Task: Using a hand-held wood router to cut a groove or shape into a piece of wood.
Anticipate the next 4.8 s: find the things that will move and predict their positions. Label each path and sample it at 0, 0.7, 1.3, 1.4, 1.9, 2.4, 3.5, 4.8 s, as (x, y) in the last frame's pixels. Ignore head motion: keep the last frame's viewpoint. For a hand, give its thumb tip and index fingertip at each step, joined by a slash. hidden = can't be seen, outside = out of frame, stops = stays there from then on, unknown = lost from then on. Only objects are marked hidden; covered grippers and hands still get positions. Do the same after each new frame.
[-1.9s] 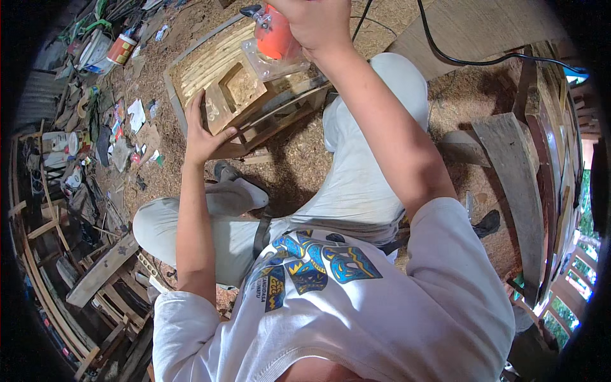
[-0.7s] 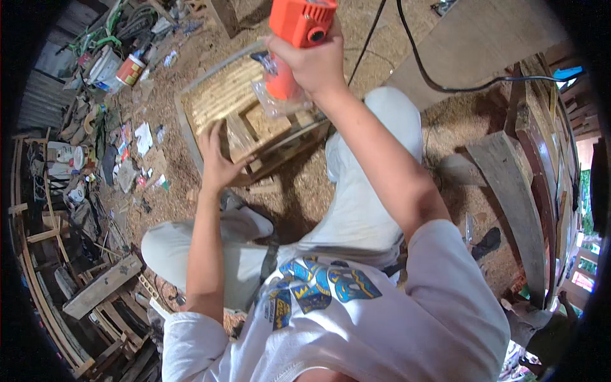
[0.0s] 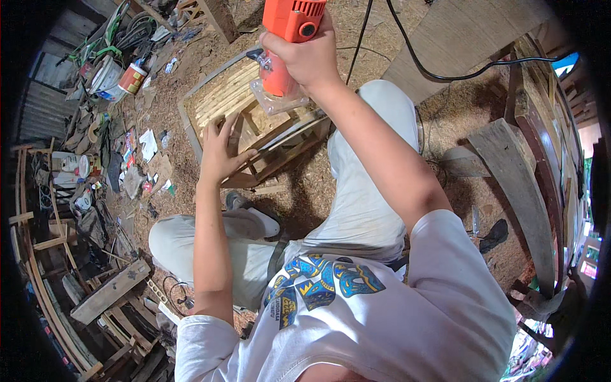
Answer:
orange hand-held wood router: (286, 44) (284, 43) (280, 43) (282, 46) (264, 52) (249, 56) (243, 82) (250, 98)
carved wooden block with square recess: (264, 124) (267, 125) (262, 123) (260, 121) (240, 123) (235, 121) (260, 120) (261, 116)
left hand: (255, 154)/(237, 114) (268, 145)/(254, 119) (267, 148)/(255, 128) (267, 149)/(254, 118) (213, 145)/(221, 113) (212, 118)/(202, 111) (223, 111)/(224, 107) (231, 108)/(233, 102)
right hand: (262, 39)/(292, 10) (258, 39)/(289, 7) (256, 41)/(282, 16) (255, 42)/(277, 20) (247, 50)/(252, 38) (235, 60)/(235, 45) (233, 94)/(232, 77) (239, 109)/(237, 88)

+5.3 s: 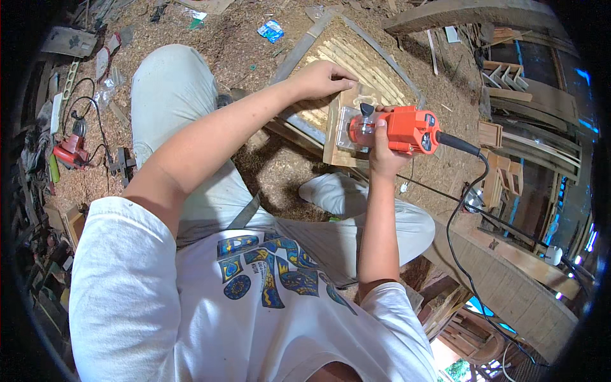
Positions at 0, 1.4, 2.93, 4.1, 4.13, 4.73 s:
right hand: (377, 119)/(397, 112) (372, 117)/(394, 107) (365, 124)/(383, 111) (383, 122)/(400, 115) (383, 122)/(399, 114) (377, 117)/(397, 109)

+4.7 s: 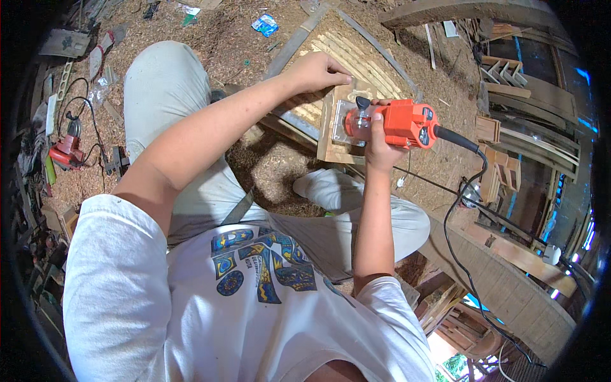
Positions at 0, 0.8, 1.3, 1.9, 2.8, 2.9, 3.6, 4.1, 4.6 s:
orange hand-held wood router: (390, 123) (383, 125) (378, 126) (375, 132) (376, 130) (375, 129) (387, 124) (386, 123) (377, 126)
right hand: (372, 113)/(393, 104) (360, 114)/(381, 101) (357, 120)/(376, 104) (350, 126)/(370, 108) (351, 125)/(366, 108) (351, 124)/(366, 108) (366, 116)/(384, 104) (367, 114)/(385, 103) (356, 119)/(372, 105)

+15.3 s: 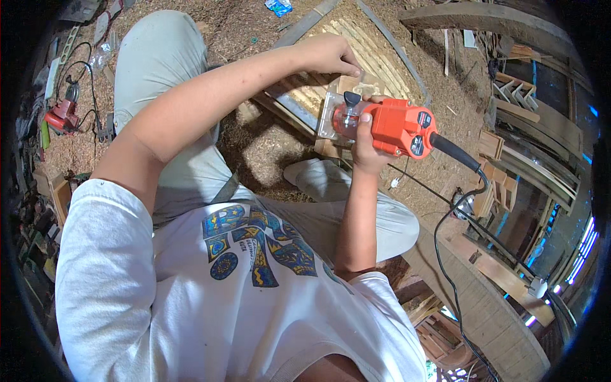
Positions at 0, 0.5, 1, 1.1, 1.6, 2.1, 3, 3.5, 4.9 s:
orange hand-held wood router: (383, 124) (385, 124) (386, 124) (390, 124) (389, 128) (385, 126) (434, 163) (431, 158) (393, 128)
left hand: (357, 76)/(355, 69) (356, 76)/(357, 70) (355, 76)/(358, 70) (355, 76)/(358, 71) (357, 77)/(358, 69) (356, 77)/(357, 71) (350, 76)/(353, 56) (349, 80)/(354, 60) (346, 71)/(346, 57)
right hand: (359, 113)/(381, 99) (362, 111)/(383, 101) (364, 110)/(385, 99) (369, 109)/(391, 100) (368, 116)/(390, 104) (361, 116)/(386, 102) (438, 152)/(453, 147) (435, 146)/(448, 143) (377, 114)/(400, 109)

